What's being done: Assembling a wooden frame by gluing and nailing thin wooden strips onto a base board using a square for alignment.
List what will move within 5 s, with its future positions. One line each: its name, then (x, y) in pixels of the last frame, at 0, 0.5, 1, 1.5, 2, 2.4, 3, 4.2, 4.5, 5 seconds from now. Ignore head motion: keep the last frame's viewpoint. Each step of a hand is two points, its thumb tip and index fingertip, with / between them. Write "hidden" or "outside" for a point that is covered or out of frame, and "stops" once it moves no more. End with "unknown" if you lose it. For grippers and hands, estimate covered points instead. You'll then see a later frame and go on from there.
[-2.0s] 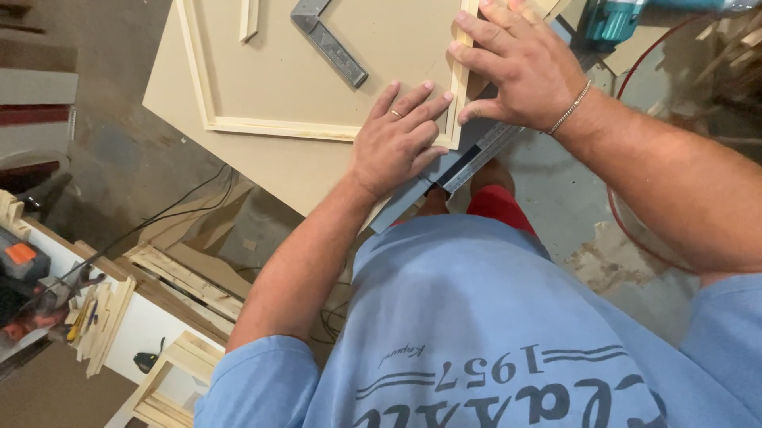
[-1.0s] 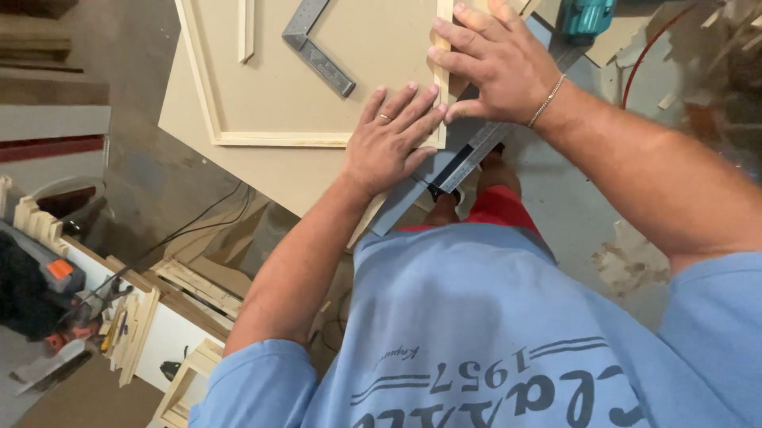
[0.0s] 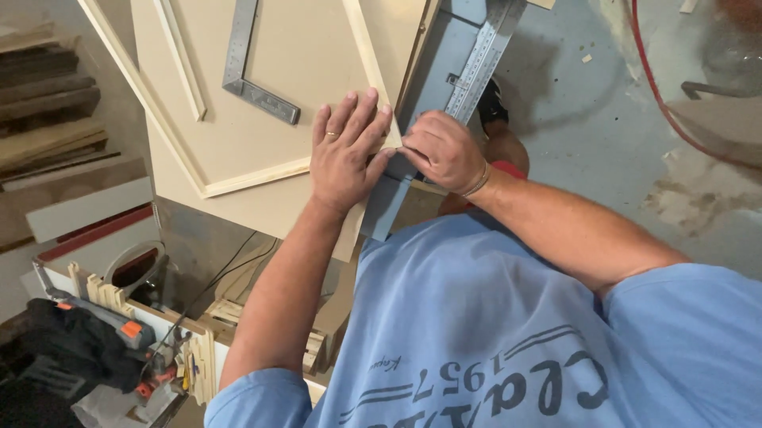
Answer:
teal and silver nail gun: outside outside outside outside outside (578, 68) (507, 121) (498, 120) (502, 124) (504, 128)
right hand: (398, 145)/(405, 146) (401, 152)/(406, 149) outside/(579, 19) outside outside (563, 103)/(560, 121) (499, 136)/(504, 164) (492, 141)/(502, 168) (498, 142)/(507, 172) (498, 143)/(503, 178)

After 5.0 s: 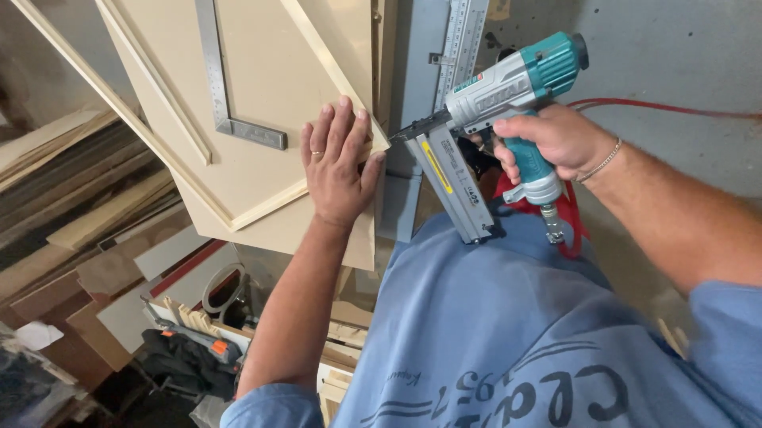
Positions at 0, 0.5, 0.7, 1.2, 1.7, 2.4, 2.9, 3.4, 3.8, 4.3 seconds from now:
teal and silver nail gun: (497, 100) (488, 103) (487, 104) (543, 74) outside outside outside stops
left hand: (387, 152)/(365, 112) (386, 153)/(365, 112) (387, 154)/(366, 113) (381, 151)/(366, 111) (392, 151)/(366, 115) (355, 150)/(348, 105) (360, 133)/(357, 107) (365, 137)/(369, 105) (364, 139)/(365, 100) (378, 135)/(375, 111)
right hand: (491, 119)/(506, 158) (484, 126)/(500, 160) (483, 128)/(499, 160) (536, 113)/(523, 113) outside outside (423, 129)/(391, 133) (421, 146)/(405, 159) (419, 117)/(412, 116) (430, 120)/(415, 125)

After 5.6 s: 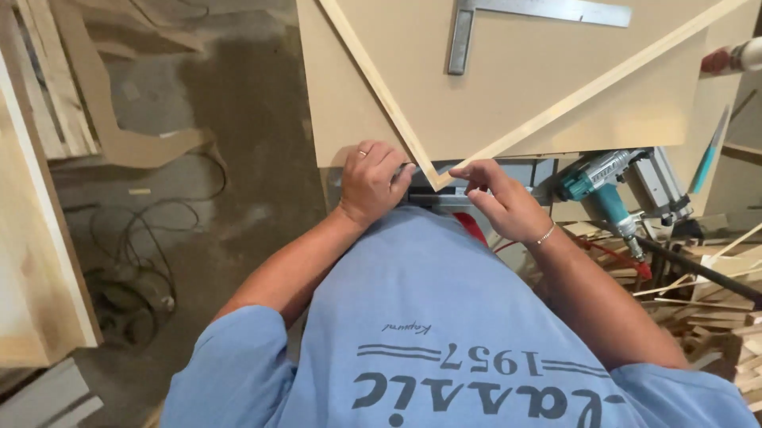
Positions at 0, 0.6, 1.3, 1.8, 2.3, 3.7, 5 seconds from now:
three-sided wooden frame: (371, 78) (385, 85) (382, 96) (387, 102) (386, 103) (379, 102) (333, 73)
left hand: (413, 168)/(404, 165) (422, 161)/(428, 182) (407, 162)/(413, 184) (406, 163)/(411, 186) (403, 163)/(408, 184) (401, 161)/(404, 184) (367, 186)/(371, 199)
right hand: (471, 195)/(461, 174) (442, 205)/(437, 176) (448, 192)/(429, 179) (442, 180)/(429, 183) (437, 173)/(426, 183) (434, 177)/(426, 179) (699, 93)/(728, 71)

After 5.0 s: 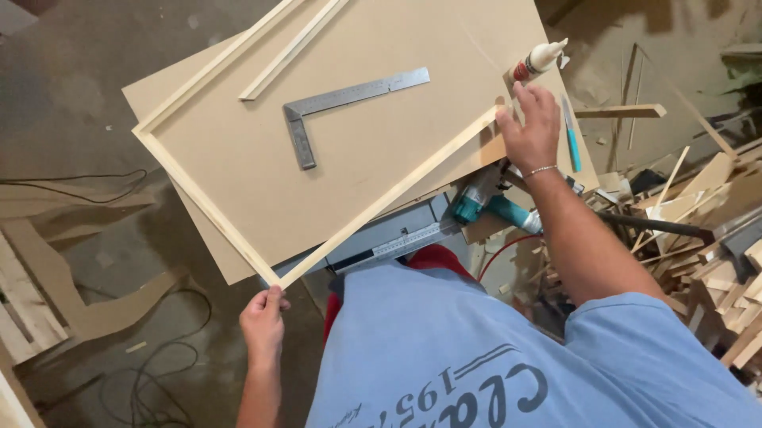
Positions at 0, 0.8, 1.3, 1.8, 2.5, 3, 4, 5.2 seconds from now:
three-sided wooden frame: (207, 208) (206, 208) (207, 205) (225, 210) (237, 221) (238, 217) (242, 207) (241, 202)
teal-handled knife: (570, 137) (570, 137) hidden hidden (291, 246) (287, 248) (289, 229) (285, 224)
left hand: (275, 286)/(286, 295) (273, 285)/(284, 301) (274, 283)/(280, 281) (257, 287)/(275, 304) (272, 282)/(277, 280) (279, 283)/(277, 279) (281, 268)/(286, 271) (268, 264)/(283, 260)
right hand: (499, 111)/(513, 87) (486, 121)/(508, 108) unknown

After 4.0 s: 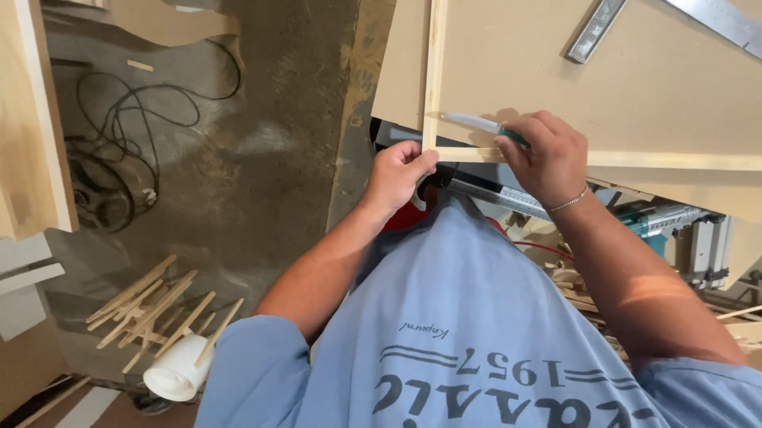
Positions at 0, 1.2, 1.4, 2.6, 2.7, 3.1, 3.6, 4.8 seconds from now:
three-sided wooden frame: (437, 45) (428, 34) (428, 7) outside outside outside outside outside
teal-handled knife: (493, 127) (504, 121) (549, 133) outside outside outside stops
left hand: (434, 153)/(432, 159) (418, 135)/(427, 140) (427, 136)/(428, 136) (370, 107)/(367, 120) (363, 103)/(360, 118) outside/(471, 6) outside (622, 181)/(652, 150)
right hand: (500, 135)/(506, 126) (507, 130)/(517, 117) (545, 152)/(561, 138) outside outside outside/(749, 273) (591, 240)/(585, 243) outside

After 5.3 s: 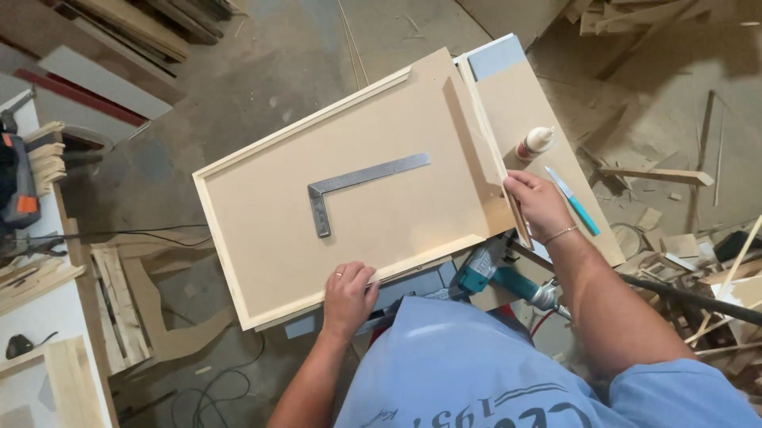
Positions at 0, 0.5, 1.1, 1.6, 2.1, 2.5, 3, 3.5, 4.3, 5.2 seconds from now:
three-sided wooden frame: (221, 251) (220, 243) (211, 235) (204, 237) (203, 222) (220, 168) (223, 134) (229, 129) (216, 120) (212, 132)
short mitered wooden strip: (493, 150) (463, 144) (471, 145) (360, 82) (387, 83) (431, 89) (476, 137) (465, 247) (451, 242) (437, 238)
left hand: (377, 283)/(374, 273) (416, 267)/(413, 255) (418, 264)/(422, 261) (385, 287)/(392, 276) (376, 289)/(386, 281) (359, 294)/(372, 287) (322, 298)/(333, 289) (350, 298)/(354, 293) (340, 277)/(345, 270) (364, 294)/(364, 286)
right hand: (506, 178)/(501, 169) (474, 179)/(479, 168) (481, 183)/(487, 170) (394, 95)/(396, 93) (414, 97)/(416, 97) (460, 118)/(463, 117) (470, 158)/(471, 157) (450, 283)/(454, 279) (421, 290)/(434, 284) (406, 279)/(416, 272)

